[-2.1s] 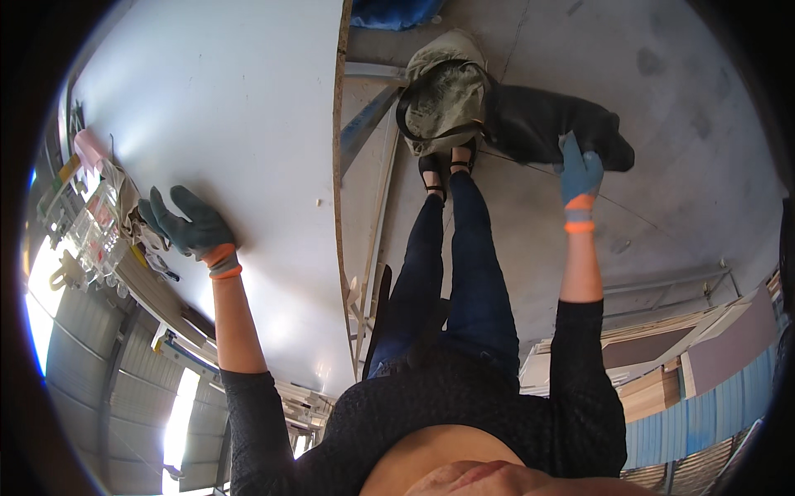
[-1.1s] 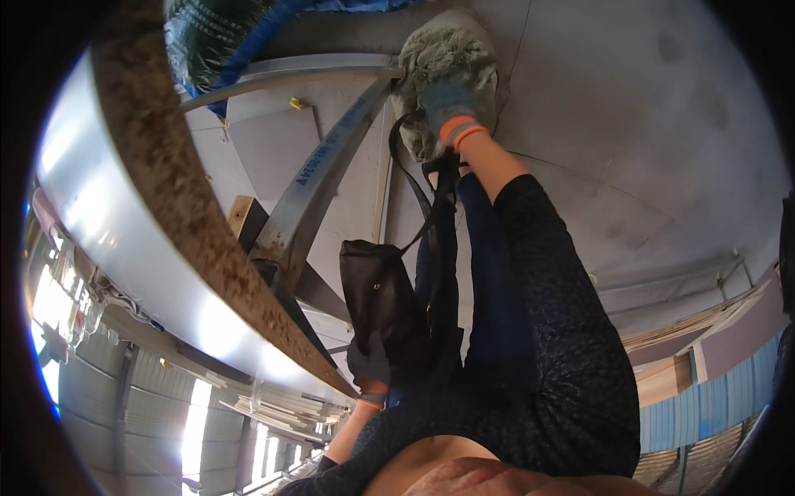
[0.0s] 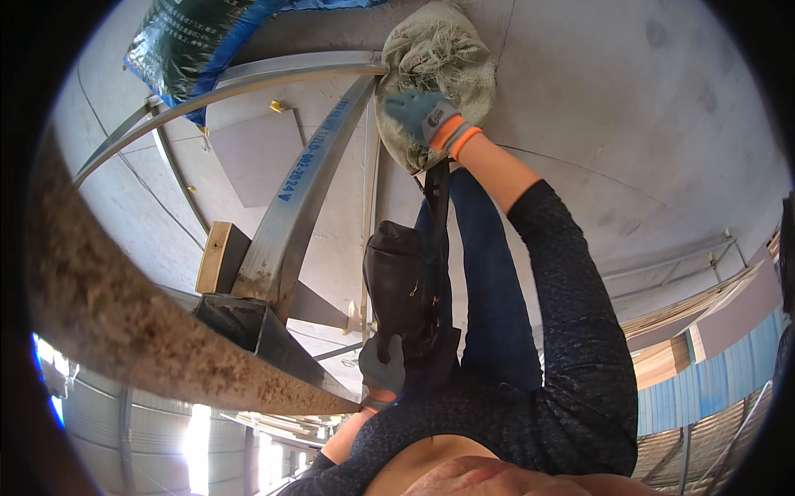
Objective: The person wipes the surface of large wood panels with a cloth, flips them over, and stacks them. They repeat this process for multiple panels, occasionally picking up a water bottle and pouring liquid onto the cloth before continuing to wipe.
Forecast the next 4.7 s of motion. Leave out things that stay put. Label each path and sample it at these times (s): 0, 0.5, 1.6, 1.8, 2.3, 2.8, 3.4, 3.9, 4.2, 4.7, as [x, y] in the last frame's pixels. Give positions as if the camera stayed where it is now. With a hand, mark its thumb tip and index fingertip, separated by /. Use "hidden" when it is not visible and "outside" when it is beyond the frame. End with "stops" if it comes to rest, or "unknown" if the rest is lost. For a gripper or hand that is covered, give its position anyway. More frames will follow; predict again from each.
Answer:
black leather handbag: [401, 288] [401, 287] [400, 283] [402, 277] [410, 286] [419, 254] [430, 294] [417, 259] [414, 270] [426, 285]
white cloth: hidden hidden [447, 108] [442, 97] [438, 120] [586, 156] [492, 120] [447, 108] [468, 160] [579, 213]
white cloth: hidden hidden hidden hidden hidden hidden hidden hidden [465, 151] [575, 194]
left hand: [395, 337]/[389, 336] [397, 338]/[392, 337] [395, 334]/[391, 329] [396, 334]/[390, 329] [402, 335]/[396, 332] [408, 317]/[400, 314] [411, 363]/[411, 351] [411, 335]/[407, 326] [409, 345]/[401, 346] [408, 377]/[396, 382]
right hand: [409, 117]/[394, 108] [468, 112]/[478, 113] [460, 121]/[476, 103] [454, 114]/[458, 105] [443, 150]/[447, 146] [586, 198]/[581, 185] [459, 101]/[458, 95] [441, 87]/[449, 99] [461, 177]/[470, 180] [581, 249]/[577, 239]

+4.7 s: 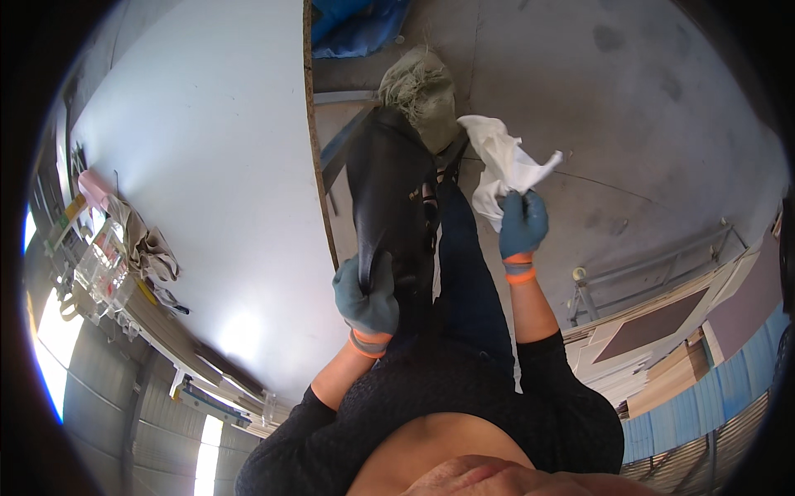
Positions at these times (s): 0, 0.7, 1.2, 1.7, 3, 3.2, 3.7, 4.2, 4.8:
black leather handbag: [391, 192] [391, 120] [404, 111] [403, 126] [412, 120] [407, 125] [390, 119] hidden hidden
white cloth: [503, 167] [443, 171] [469, 191] [490, 200] [493, 186] [441, 156] [401, 166] [349, 291] [257, 313]
white cloth: [497, 155] [449, 154] [475, 181] [483, 179] [497, 167] [452, 150] [404, 155] [383, 275] [268, 249]
left hand: [384, 261]/[376, 257] [375, 144]/[369, 143] [403, 128]/[393, 126] [454, 174]/[449, 167] [425, 171]/[420, 170] [350, 220]/[364, 216] [340, 164]/[343, 155] [303, 256]/[321, 217] [286, 323]/[292, 315]
right hand: [509, 191]/[508, 187] [446, 174]/[444, 183] [484, 184]/[476, 190] [503, 209]/[496, 212] [508, 184]/[500, 181] [455, 144]/[449, 144] [411, 149]/[408, 159] [429, 279]/[398, 258] [292, 243]/[283, 221]

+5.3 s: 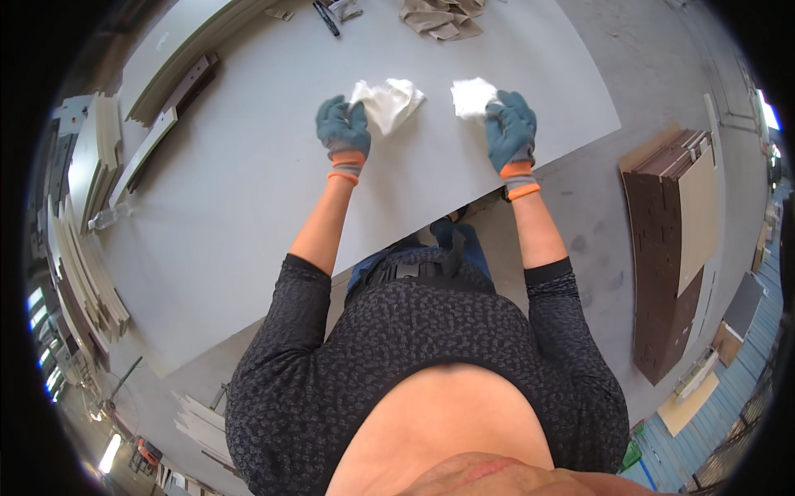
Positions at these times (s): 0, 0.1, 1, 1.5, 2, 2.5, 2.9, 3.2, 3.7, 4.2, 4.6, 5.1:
white cloth: [388, 103] [364, 81] [324, 130] [346, 132] [352, 180] [352, 180] [352, 180] [352, 180] [347, 186] [365, 179] [386, 175] [408, 151]
white cloth: [475, 99] [456, 112] [450, 125] [450, 125] [423, 118] [445, 114] [435, 139] [391, 135] [353, 176] [365, 177] [383, 177] [410, 154]
left hand: [361, 109]/[351, 109] [349, 109]/[340, 108] [297, 151]/[298, 138] [303, 166]/[304, 164] [300, 195]/[291, 191] [428, 129]/[419, 128] [403, 123]/[412, 121] [339, 133]/[371, 135] [314, 180]/[295, 178] [347, 166]/[330, 164] [373, 169]/[350, 157] [411, 178]/[399, 166]
right hand: [487, 118]/[489, 111] [469, 145]/[470, 129] [357, 122]/[347, 89] [404, 151]/[400, 139] [438, 141]/[449, 129] [458, 132]/[464, 124] [444, 159]/[449, 151] [382, 171]/[373, 161] [394, 221]/[380, 204] [401, 212]/[394, 193] [440, 195]/[441, 179] [410, 177]/[410, 164]

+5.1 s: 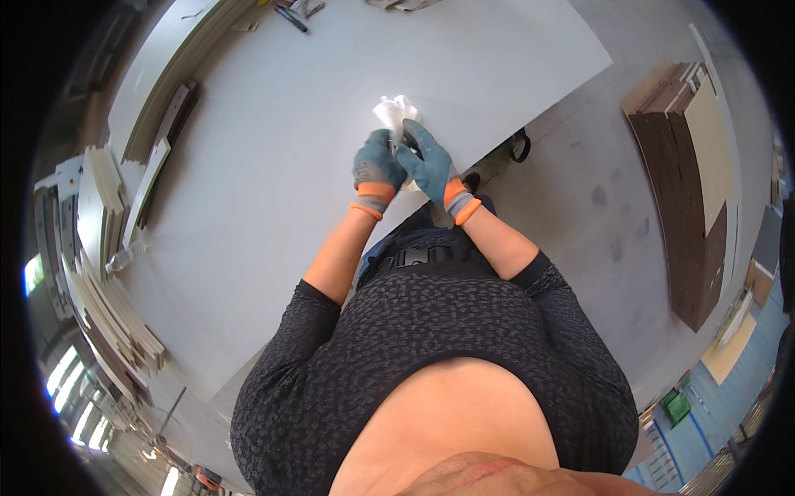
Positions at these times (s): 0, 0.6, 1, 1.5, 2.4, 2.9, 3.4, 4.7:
white cloth: [397, 122] [451, 171] [475, 261] [489, 320] [420, 188] [356, 205] [338, 234] [301, 229]
white cloth: [397, 122] [452, 171] [474, 260] [488, 319] [420, 188] [357, 204] [340, 233] [301, 229]
clear plastic bottle: [125, 257] [125, 257] [125, 257] [125, 257] [125, 257] [125, 257] [125, 257] [168, 224]
left hand: [407, 149]/[392, 140] [449, 175]/[451, 165] [478, 256]/[480, 249] [492, 312]/[491, 306] [335, 130]/[333, 127] [264, 188]/[256, 183] [264, 187]/[249, 179] [146, 224]/[142, 224]
right hand: [404, 146]/[402, 135] [448, 192]/[449, 169] [504, 265]/[528, 250] [504, 324]/[500, 308] [448, 192]/[438, 178] [380, 193]/[370, 184] [354, 225]/[347, 217] [314, 217]/[313, 209]

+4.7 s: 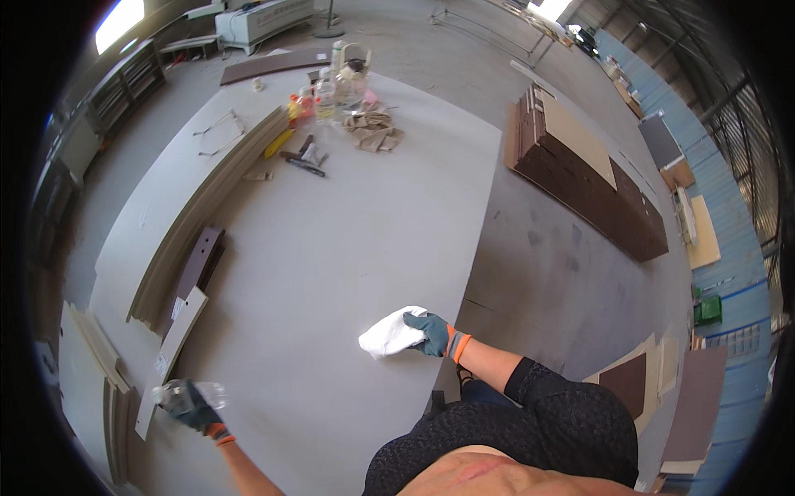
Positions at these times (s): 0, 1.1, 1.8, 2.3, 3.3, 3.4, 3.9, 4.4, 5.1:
white cloth: [393, 332] [609, 260] [642, 284] [656, 306] [651, 394] [643, 397] [631, 394] [642, 378] [636, 365]
white cloth: [393, 332] [609, 260] [642, 284] [656, 306] [651, 394] [643, 397] [631, 394] [642, 378] [636, 365]
clear plastic bottle: [190, 397] [624, 276] [648, 269] [663, 287] [667, 361] [662, 368] [656, 372] stops
left hand: [177, 383]/[171, 383] [619, 271]/[607, 275] [647, 274]/[638, 283] [662, 293]/[657, 300] [664, 364]/[666, 362] [660, 373]/[663, 369] [633, 365]/[639, 369] [633, 365]/[639, 370] [629, 397]/[629, 406]
right hand: [405, 314]/[394, 315] [623, 264]/[613, 258] [649, 296]/[644, 287] [660, 319]/[657, 309] [652, 393]/[650, 395] [643, 387]/[644, 392] [630, 382]/[633, 387] [642, 370]/[646, 373] [636, 358]/[639, 361]

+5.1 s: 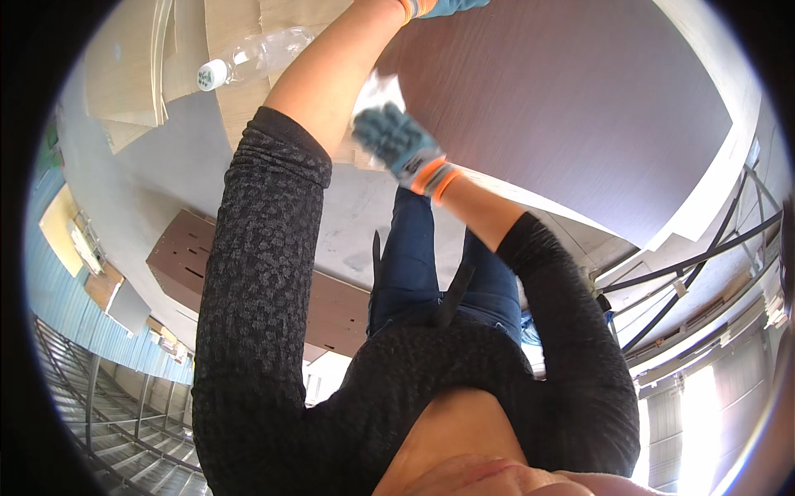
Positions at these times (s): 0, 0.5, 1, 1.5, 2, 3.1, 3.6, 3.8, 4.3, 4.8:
white cloth: [379, 109] [383, 79] [399, 81] [567, 12] [644, 58] [568, 29] [536, 62] [590, 118] [550, 124] [668, 85]
white cloth: [379, 109] [383, 79] [399, 81] [567, 12] [644, 58] [568, 29] [536, 62] [590, 118] [550, 124] [668, 85]
right hand: [386, 142]/[364, 122] [378, 123]/[356, 97] [391, 123]/[371, 98] [533, 17]/outside [614, 61]/[628, 43] [587, 55]/[594, 30] [529, 98]/[536, 71] [564, 141]/[579, 119] [530, 159]/[544, 136] [670, 81]/[686, 83]

